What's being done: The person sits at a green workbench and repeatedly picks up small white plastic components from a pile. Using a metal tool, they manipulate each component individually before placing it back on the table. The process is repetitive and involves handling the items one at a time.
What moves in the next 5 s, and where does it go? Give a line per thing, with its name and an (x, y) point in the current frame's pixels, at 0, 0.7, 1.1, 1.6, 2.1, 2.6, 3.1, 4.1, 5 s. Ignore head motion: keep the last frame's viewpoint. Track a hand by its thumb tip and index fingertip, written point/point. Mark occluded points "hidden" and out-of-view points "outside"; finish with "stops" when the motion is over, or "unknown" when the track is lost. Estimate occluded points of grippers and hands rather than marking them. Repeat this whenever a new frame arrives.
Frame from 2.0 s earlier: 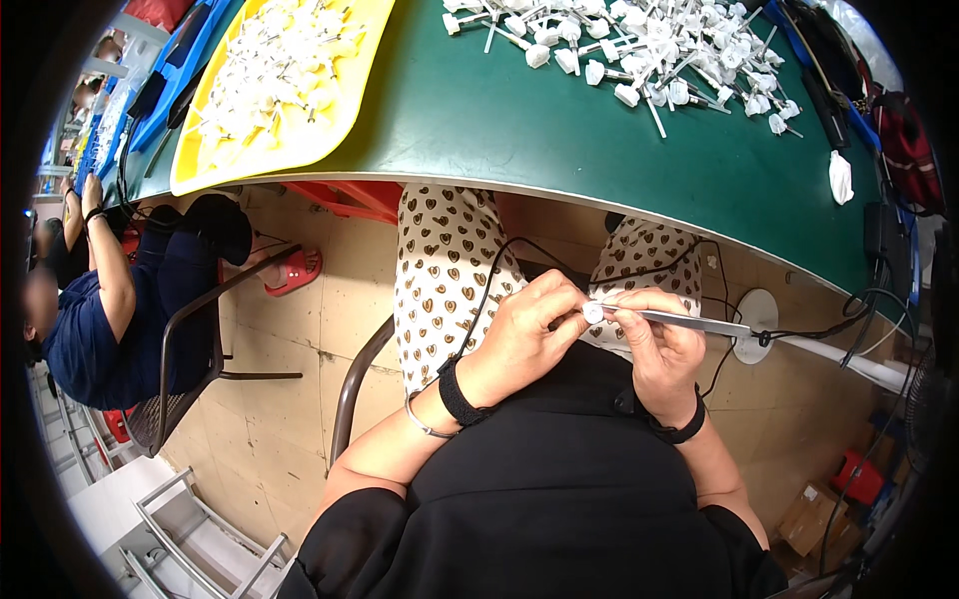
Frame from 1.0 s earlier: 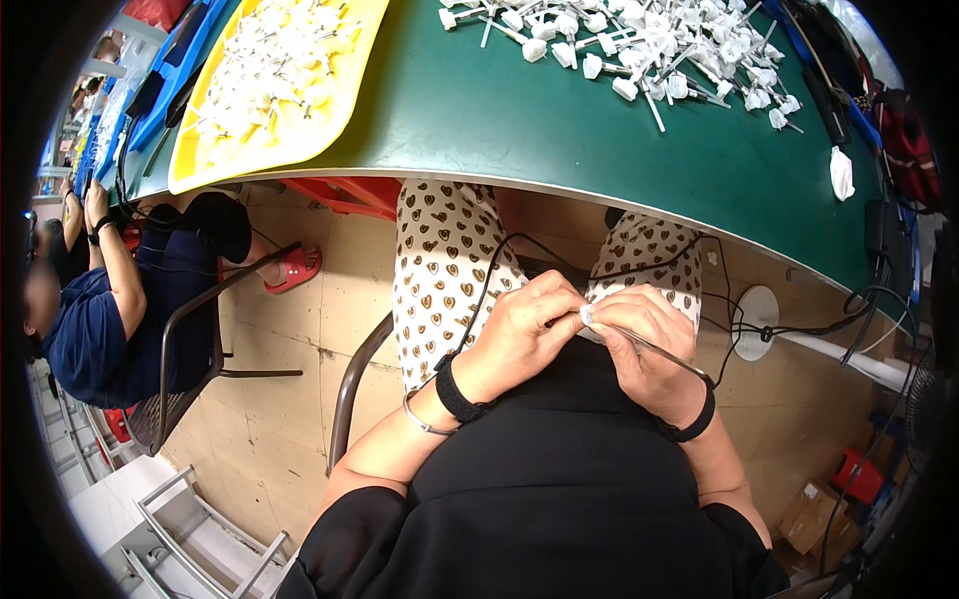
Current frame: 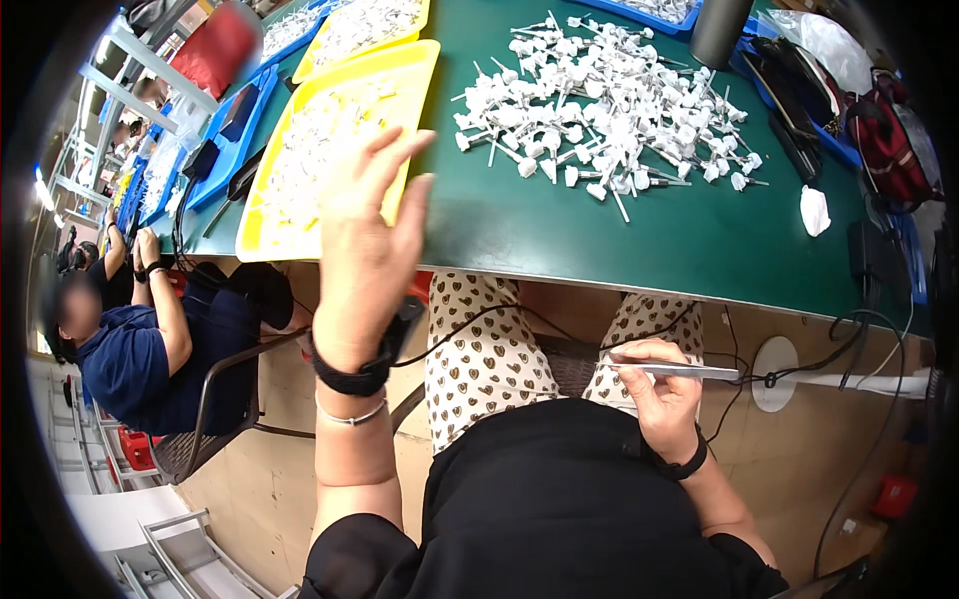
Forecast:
metal tweezers: (674, 370) (690, 375) (692, 363) (668, 361) (668, 367) (665, 365) stops
white plastic component with stem: (596, 190) (606, 225) (591, 360) (601, 369) (596, 367) (596, 371) stops
left hand: (417, 184)/(419, 136) (599, 245)/(603, 209) (595, 386)/(605, 353) (598, 383)/(599, 371) stops
right hand: (617, 371)/(624, 354) (628, 375)/(639, 358) (644, 366)/(649, 347) (622, 366)/(623, 349) (615, 365)/(618, 355) (613, 365)/(615, 355) (613, 363)/(614, 356) (611, 369)/(610, 364) (618, 363)/(614, 359)

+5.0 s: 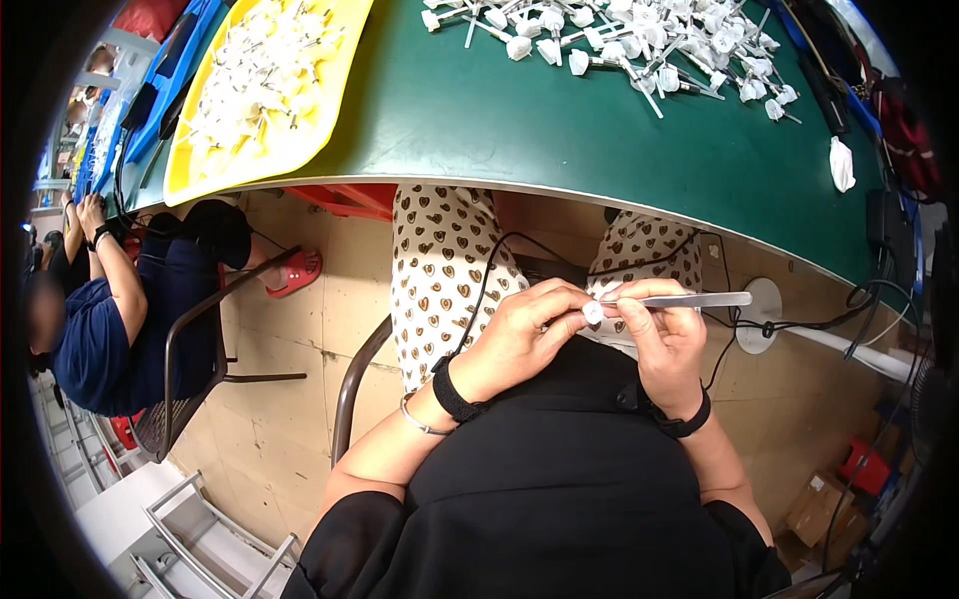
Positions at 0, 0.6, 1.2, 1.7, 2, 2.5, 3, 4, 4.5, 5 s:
metal tweezers: (679, 301) (677, 310) (686, 308) (678, 307) (677, 306) (674, 316) (650, 332) (672, 325) (676, 315) (674, 314)
right hand: (623, 300)/(618, 295) (617, 307)/(615, 301) (624, 304)/(624, 296) (615, 306)/(616, 297) (615, 304)/(615, 298) (609, 313)/(607, 308) (594, 323)/(599, 313) (606, 316)/(609, 307) stops

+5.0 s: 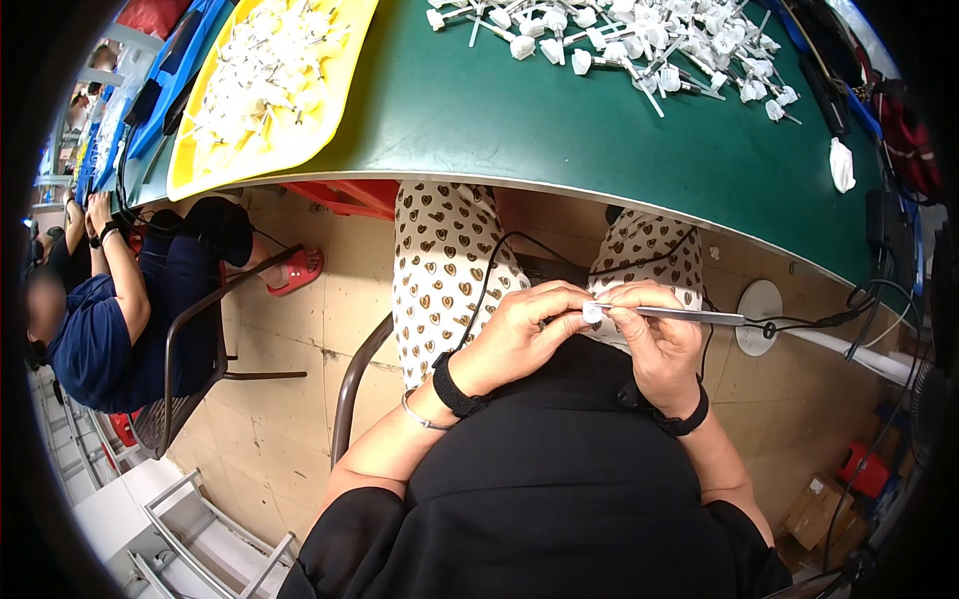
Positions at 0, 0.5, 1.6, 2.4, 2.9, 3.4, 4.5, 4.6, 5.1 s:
metal tweezers: (674, 313) (674, 314) (679, 311) (697, 313) (690, 310) (670, 314) (672, 300) stops
white plastic component with stem: (521, 46) (521, 46) hidden (502, 62) (577, 284) (584, 292) stops
left hand: (587, 322)/(595, 307) (584, 320)/(593, 308) (465, 63)/(492, 35) (483, 82)/(484, 64) (573, 297)/(577, 283) (579, 305)/(578, 296) stops
right hand: (612, 312)/(610, 303) (611, 317)/(614, 303) (624, 312)/(630, 298) (636, 312)/(644, 297) (634, 315)/(639, 283) (610, 305)/(611, 282) (621, 297)/(615, 285) stops

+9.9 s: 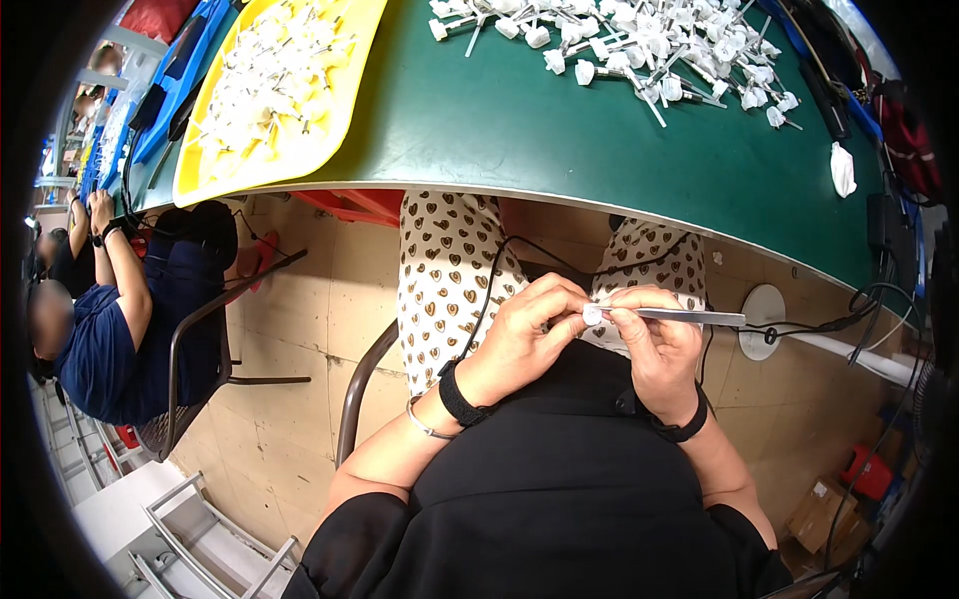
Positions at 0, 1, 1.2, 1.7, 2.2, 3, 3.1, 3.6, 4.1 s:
metal tweezers: (676, 314) (694, 318) (689, 321) (686, 323) (696, 324) (708, 325) (702, 326) (674, 317) (670, 317)
white plastic component with stem: (592, 314) (563, 298) (247, 139) hidden hidden hidden hidden hidden hidden
white plastic component with stem: (584, 72) (584, 72) (584, 72) (584, 72) (584, 162) (573, 296) (576, 303) (589, 305) (589, 309)
left hand: (584, 320)/(588, 310) (553, 300)/(557, 288) (281, 150)/(259, 121) (587, 92)/(606, 55) (601, 76)/(602, 45) (580, 318)/(586, 286) (584, 325)/(585, 291) (586, 314)/(587, 307) (579, 317)/(584, 306)
right hand: (613, 311)/(612, 304) (634, 314)/(641, 297) (628, 315)/(635, 299) (625, 321)/(635, 304) (633, 319)/(642, 306) (653, 320)/(660, 301) (646, 321)/(653, 300) (614, 313)/(618, 298) (609, 309)/(611, 300)

